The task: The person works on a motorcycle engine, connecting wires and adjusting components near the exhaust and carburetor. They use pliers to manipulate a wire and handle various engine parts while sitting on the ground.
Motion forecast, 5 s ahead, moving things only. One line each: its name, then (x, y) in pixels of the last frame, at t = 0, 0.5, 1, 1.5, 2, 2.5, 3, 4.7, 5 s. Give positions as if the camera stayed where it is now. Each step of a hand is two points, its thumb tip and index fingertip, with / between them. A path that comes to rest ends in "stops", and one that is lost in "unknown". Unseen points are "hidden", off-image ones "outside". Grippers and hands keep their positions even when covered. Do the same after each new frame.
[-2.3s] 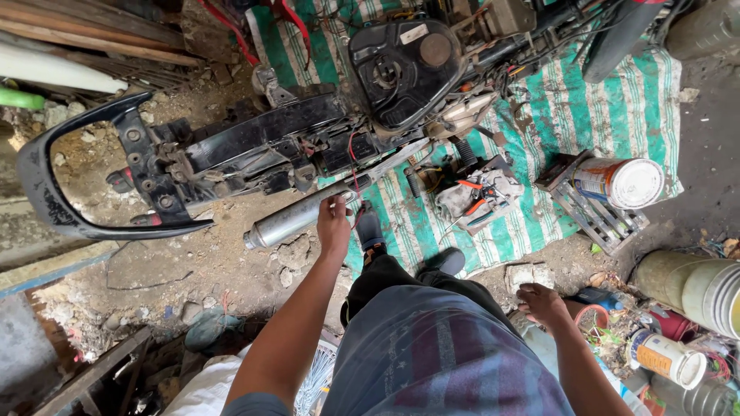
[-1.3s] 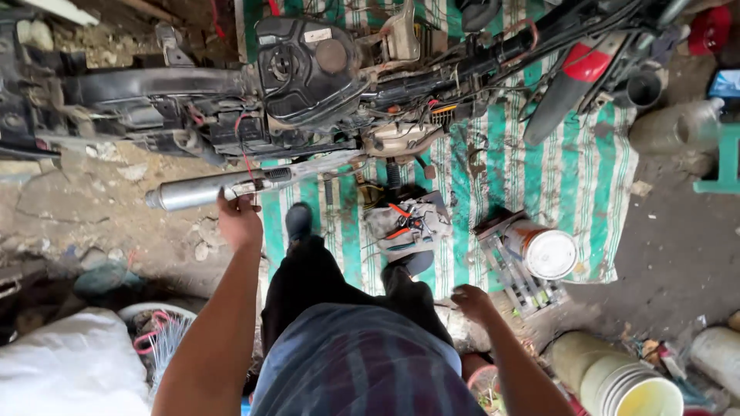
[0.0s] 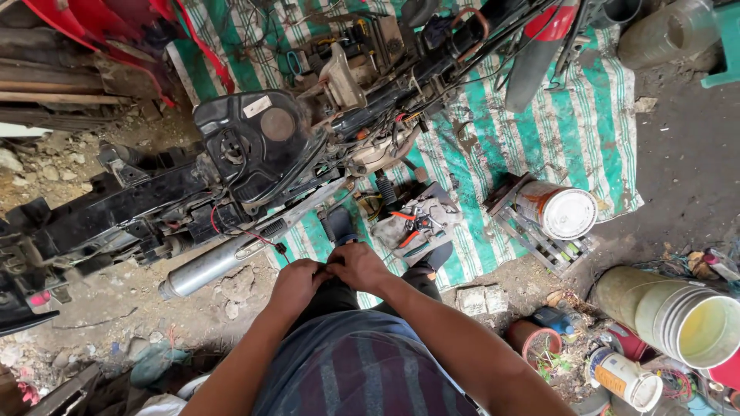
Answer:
left hand: (327, 277)/(323, 274) (330, 287)/(326, 285) (328, 293)/(322, 286) (397, 279)/(390, 262) (594, 227)/(585, 201) (405, 210)/(400, 219) (534, 177)/(537, 189) unknown
right hand: (328, 268)/(329, 265) (336, 281)/(337, 278) (503, 281)/(511, 292) (546, 297)/(542, 291) (592, 195)/(557, 188) (602, 246)/(553, 223) (537, 212)/(534, 219) (493, 317)/(488, 315) (502, 299)/(498, 299)

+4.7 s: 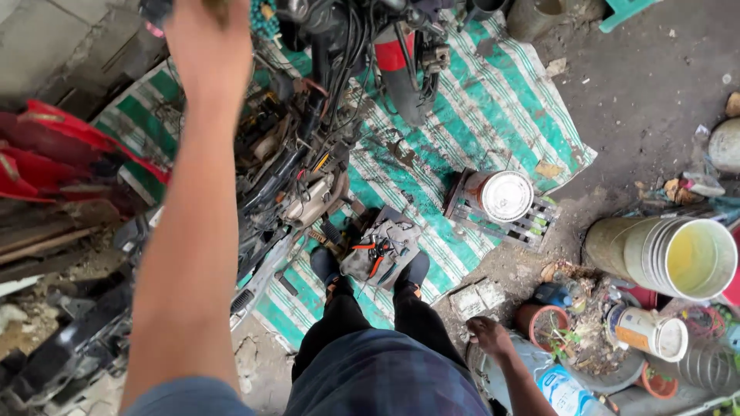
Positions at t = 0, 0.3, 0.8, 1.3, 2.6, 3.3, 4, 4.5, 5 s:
small orange and white paint bucket with white lid: (499, 195) (499, 195) (499, 195) (499, 195) (499, 195) (485, 203) (392, 329) hidden hidden
right hand: (468, 322)/(466, 321) (471, 302)/(470, 302) (460, 283)/(458, 275) (475, 325)/(473, 318) (479, 243)/(473, 244) (492, 214)/(487, 215) (416, 326)/(414, 321) unknown

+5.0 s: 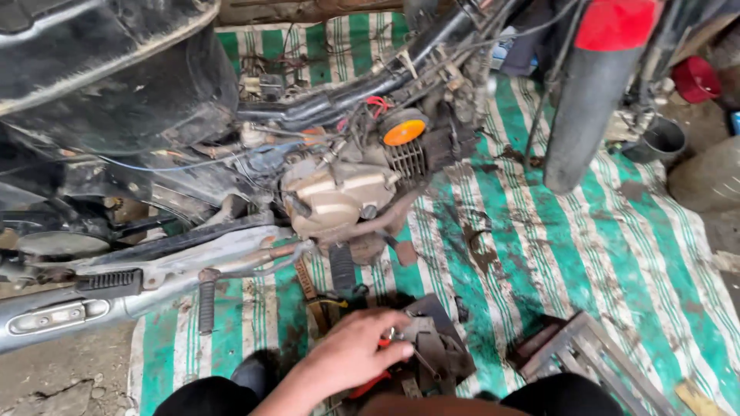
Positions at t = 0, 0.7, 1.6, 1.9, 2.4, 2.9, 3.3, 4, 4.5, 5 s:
left hand: (405, 347)/(405, 322) (427, 342)/(424, 318) (414, 336)/(402, 315) (414, 335)/(403, 316) (431, 334)/(417, 313) (435, 332)/(421, 310) stops
right hand: outside (487, 299)/(484, 277) (472, 287)/(469, 267) (463, 269)/(461, 247) (459, 261)/(468, 224) (466, 263)/(465, 243) (462, 267)/(458, 253) stops

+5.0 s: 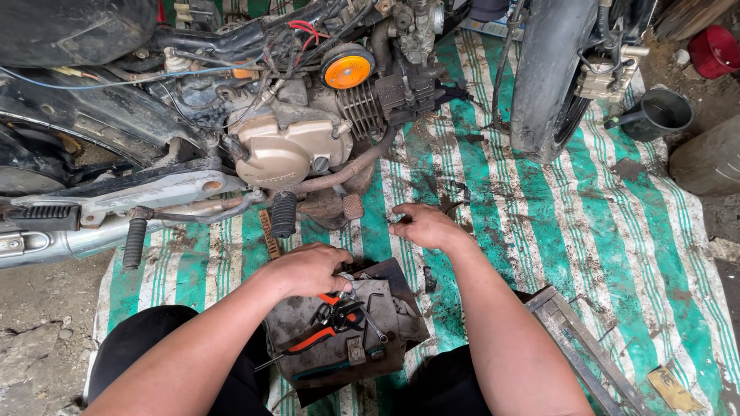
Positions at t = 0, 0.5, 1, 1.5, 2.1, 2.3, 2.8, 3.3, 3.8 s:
left hand: (349, 283)/(345, 262) (349, 281)/(347, 262) (339, 260)/(339, 221) (341, 266)/(307, 221) (335, 265)/(309, 228) (338, 266)/(310, 230) (340, 269)/(310, 233) (341, 274)/(309, 235) (341, 274)/(317, 227)
right hand: (392, 226)/(396, 212) (392, 227)/(396, 210) (400, 212)/(413, 180) (384, 209)/(396, 175) (384, 203)/(389, 158) (384, 200)/(393, 159) (386, 197)/(396, 150) (377, 209)/(382, 173) (375, 226)/(367, 207)

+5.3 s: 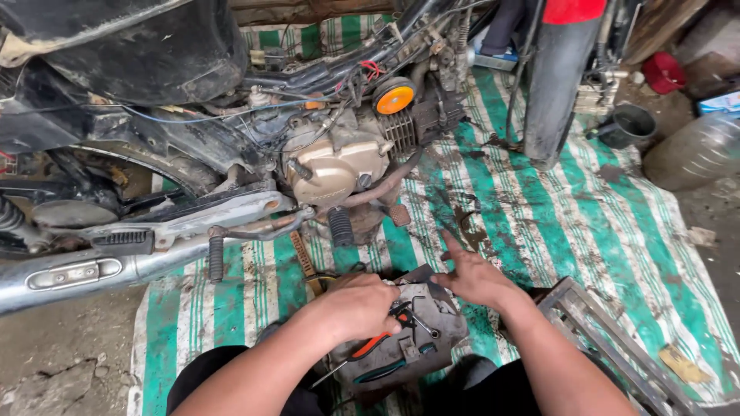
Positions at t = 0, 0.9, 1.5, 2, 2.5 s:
left hand: (394, 327)/(384, 306) (377, 293)/(376, 269) (369, 290)/(367, 274) (369, 293)/(369, 266) (369, 290)/(365, 275)
right hand: (438, 280)/(447, 233) (422, 263)/(425, 226) (421, 272)/(422, 255) stops

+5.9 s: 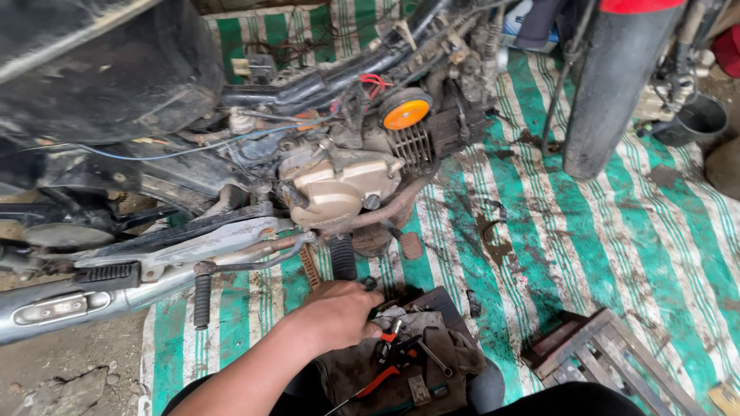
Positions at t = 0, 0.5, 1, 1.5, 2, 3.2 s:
left hand: (373, 334)/(371, 307) (374, 333)/(372, 308) (365, 327)/(366, 301) (357, 325)/(360, 303) (365, 321)/(363, 295) (337, 220)/(320, 197)

